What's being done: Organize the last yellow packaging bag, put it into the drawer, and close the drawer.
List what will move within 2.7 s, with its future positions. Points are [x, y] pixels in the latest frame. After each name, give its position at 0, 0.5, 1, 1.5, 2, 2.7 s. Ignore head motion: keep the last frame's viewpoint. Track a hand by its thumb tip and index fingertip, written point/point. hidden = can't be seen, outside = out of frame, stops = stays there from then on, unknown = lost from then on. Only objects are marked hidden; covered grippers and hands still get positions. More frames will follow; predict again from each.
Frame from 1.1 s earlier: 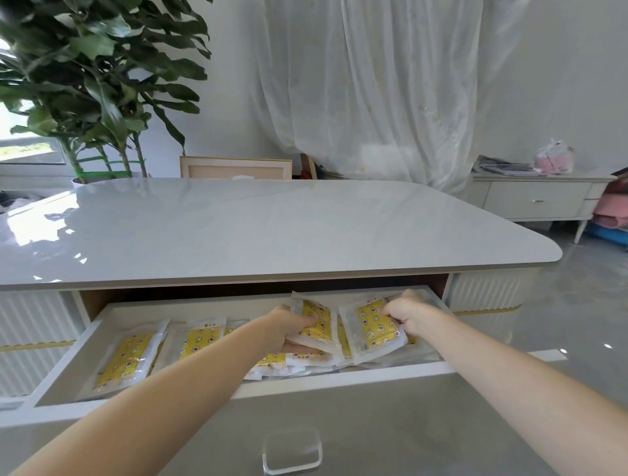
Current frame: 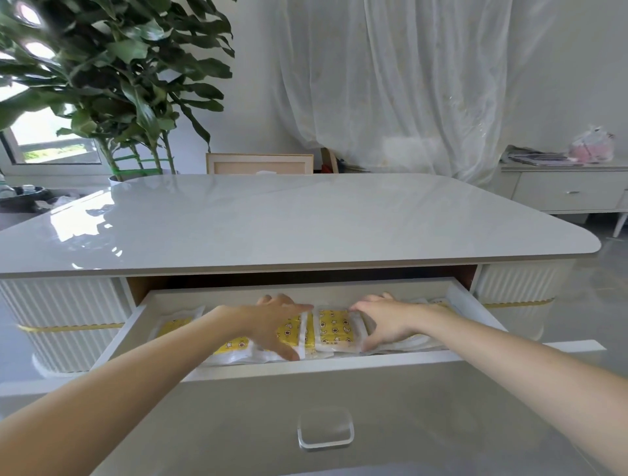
white drawer with handle: [314, 383] [314, 383] [320, 381] [319, 374] [313, 332] [309, 313]
left hand: [297, 355]/[310, 305] [301, 359]/[321, 318] [329, 294]/[335, 289] [320, 296]/[321, 301] [296, 289]/[291, 259] [282, 293]/[293, 257]
right hand: [360, 346]/[349, 303] [402, 352]/[384, 304] [353, 302]/[333, 287] [351, 283]/[339, 272] [327, 286]/[327, 255] [338, 292]/[331, 255]

